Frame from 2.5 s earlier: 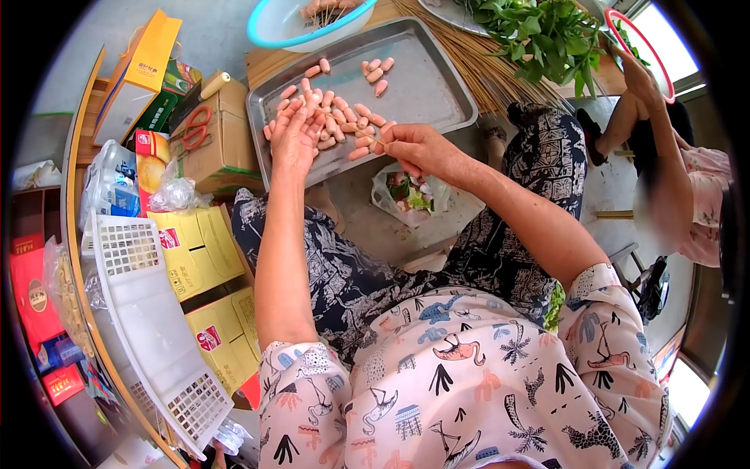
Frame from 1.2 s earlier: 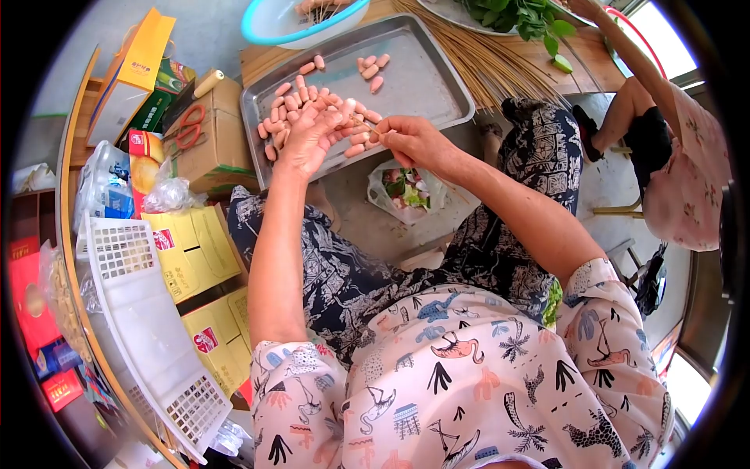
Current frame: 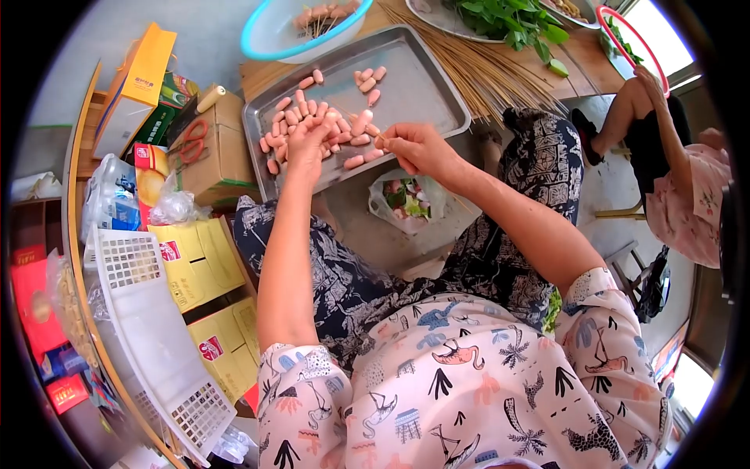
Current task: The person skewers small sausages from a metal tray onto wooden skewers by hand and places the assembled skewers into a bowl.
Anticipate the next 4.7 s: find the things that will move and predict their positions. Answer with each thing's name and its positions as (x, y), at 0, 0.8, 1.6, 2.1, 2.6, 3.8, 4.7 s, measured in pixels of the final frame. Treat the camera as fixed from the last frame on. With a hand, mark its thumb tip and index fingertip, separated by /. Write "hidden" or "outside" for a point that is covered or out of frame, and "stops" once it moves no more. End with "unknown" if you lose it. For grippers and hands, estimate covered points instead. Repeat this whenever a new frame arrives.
wooden skewer: (380, 138) (371, 151) (371, 151) (372, 151) (371, 146) (383, 140) (372, 154)
small pink sausage: (361, 122) (349, 138) (350, 139) (350, 138) (351, 133) (362, 125) (351, 141)
small pink sausage: hidden (309, 118) (311, 118) (314, 118) (336, 122) (354, 118) (341, 135)
left hand: (329, 121)/(327, 119) (300, 121)/(301, 114) (300, 118)/(308, 112) (305, 120)/(308, 115) (324, 122)/(331, 114) (319, 122)/(323, 117) (303, 118)/(307, 111)
right hand: (386, 143)/(381, 151) (382, 157)/(379, 164) (379, 158)/(376, 166) (381, 157)/(378, 165) (377, 152)/(372, 159) (388, 144)/(385, 153) (376, 159)/(375, 167)

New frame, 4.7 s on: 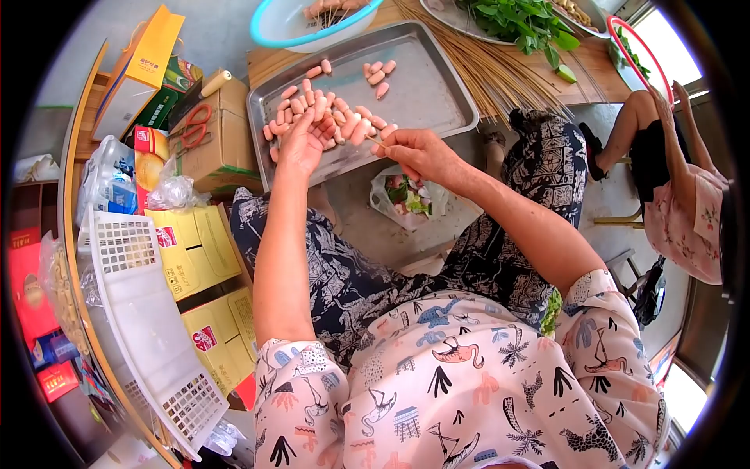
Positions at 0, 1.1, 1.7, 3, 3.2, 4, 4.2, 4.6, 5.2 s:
wooden skewer: (381, 145) (379, 140) (401, 127) (387, 145) stops
small pink sausage: (360, 131) (360, 125) (384, 106) (369, 134) (367, 132) stops
small pink sausage: (350, 124) (349, 120) (377, 98) (358, 127) (357, 125) stops
small pink sausage: (320, 108) (341, 111) (371, 91) (350, 121) (349, 120) (350, 118) stops
small pink sausage: hidden hidden hidden (321, 107) (326, 107) (329, 106) (331, 104) (334, 106) (339, 108)
left hand: (311, 107)/(314, 99) (333, 106)/(339, 105) (357, 133)/(360, 122) (315, 108)/(318, 100) (317, 107)/(324, 99) (324, 109)/(326, 99) (321, 107)/(324, 97) (324, 109)/(326, 98) (329, 110)/(333, 102)
right hand: (384, 151)/(382, 159) (386, 148)/(380, 155) (401, 121)/(394, 129) (386, 149)/(383, 157) (385, 148)/(381, 156) unknown

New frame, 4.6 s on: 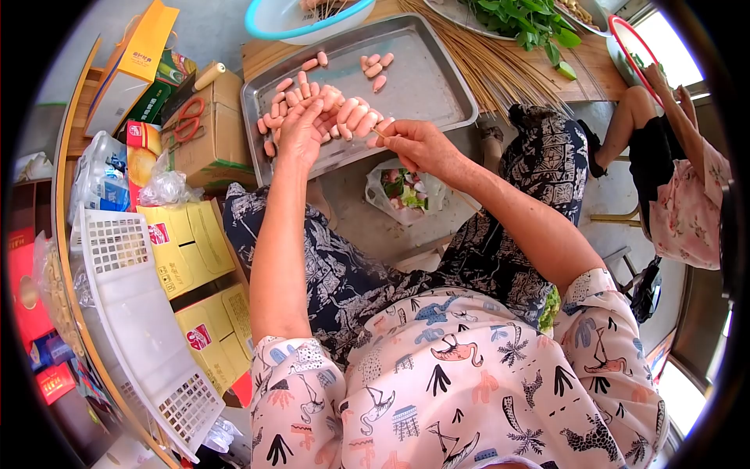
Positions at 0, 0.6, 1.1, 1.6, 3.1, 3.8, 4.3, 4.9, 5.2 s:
wooden skewer: (382, 136) (381, 134) (381, 133) (379, 133) (378, 137) (406, 100) (437, 94) (449, 89) (429, 80)
small pink sausage: (366, 123) (364, 120) (363, 118) (363, 118) (362, 122) (393, 75) (426, 44) (438, 34) (425, 18)
small pink sausage: (356, 116) (355, 113) (353, 110) (353, 110) (352, 116) (388, 64) (426, 32) (438, 22) (425, 7)
small pink sausage: (347, 110) (346, 106) (345, 102) (344, 103) (342, 108) (383, 54) (424, 20) (436, 9) outside
small pink sausage: (330, 98) (336, 100) (334, 95) (333, 95) (330, 102) (377, 44) (424, 9) outside outside
left hand: (320, 101)/(323, 90) (326, 103)/(329, 94) (341, 99)/(340, 103) (338, 104)/(345, 98) (346, 108)/(336, 105) (372, 123)/(379, 122) (451, 192)/(452, 185) (468, 191)/(467, 182) (444, 170)/(443, 161)

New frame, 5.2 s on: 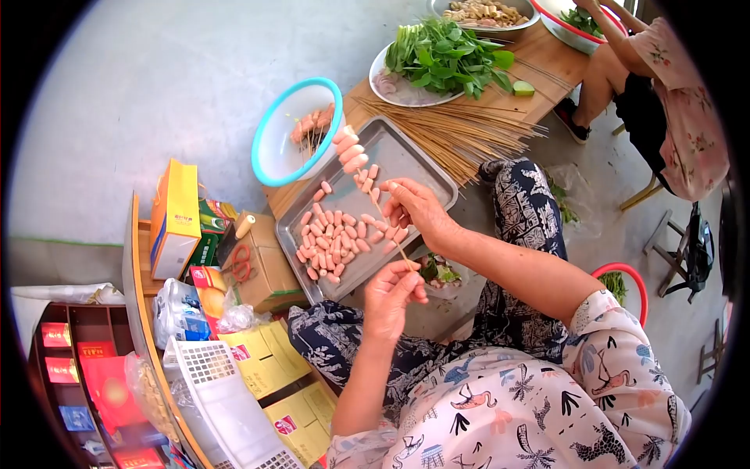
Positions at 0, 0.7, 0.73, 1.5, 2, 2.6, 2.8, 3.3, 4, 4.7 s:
wooden skewer: (380, 211) (305, 139) (307, 137) hidden hidden hidden hidden hidden hidden hidden
small pink sausage: (355, 163) (306, 121) (308, 120) hidden hidden hidden hidden hidden hidden hidden
small pink sausage: (350, 154) (305, 115) (307, 114) hidden hidden hidden hidden hidden hidden hidden
small pink sausage: (347, 144) (304, 110) (306, 109) hidden hidden hidden hidden hidden hidden hidden
small pink sausage: (343, 135) (303, 104) (305, 103) hidden hidden hidden hidden hidden hidden hidden
wooden skewer: hidden hidden hidden hidden hidden (457, 155) (458, 157) (454, 158) (425, 305) (391, 283)
left hand: (413, 274)/(414, 266) (305, 156)/(310, 154) (306, 153)/(311, 151) (318, 203)/(319, 198) (308, 255)/(312, 249) (325, 251)/(328, 244) (327, 252)/(330, 246) (327, 258)/(330, 250) (310, 289)/(319, 275) (368, 271)/(373, 262)
right hand: (393, 185)/(381, 193) (393, 197)/(383, 203) (394, 196)/(384, 203) (426, 185)/(417, 189) (487, 167)/(486, 169) (488, 178)/(489, 183) (487, 181)/(488, 184) (484, 178)/(484, 184) (443, 313)/(445, 314) (395, 289)/(396, 286)

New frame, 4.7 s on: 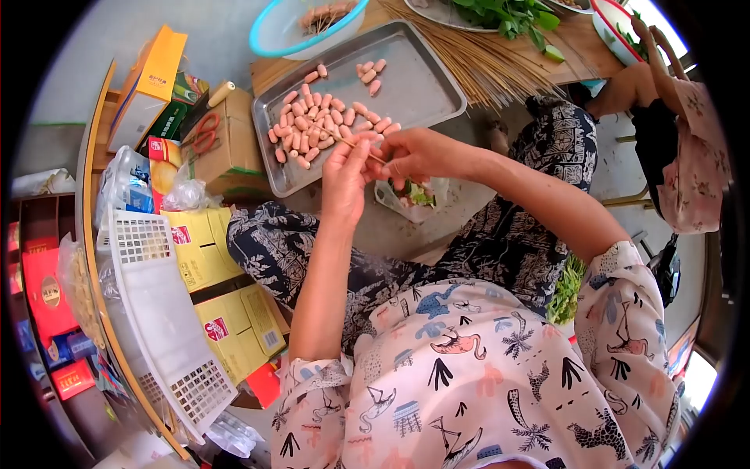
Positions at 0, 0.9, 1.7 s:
wooden skewer: (384, 163) (418, 115) (390, 151)
small pink sausage: hidden (340, 109) (314, 124)
left hand: (361, 141)/(369, 135) (354, 116)/(352, 115) (305, 123)/(309, 118)
right hand: (389, 168)/(388, 168) (408, 106)/(397, 116) (381, 148)/(368, 154)

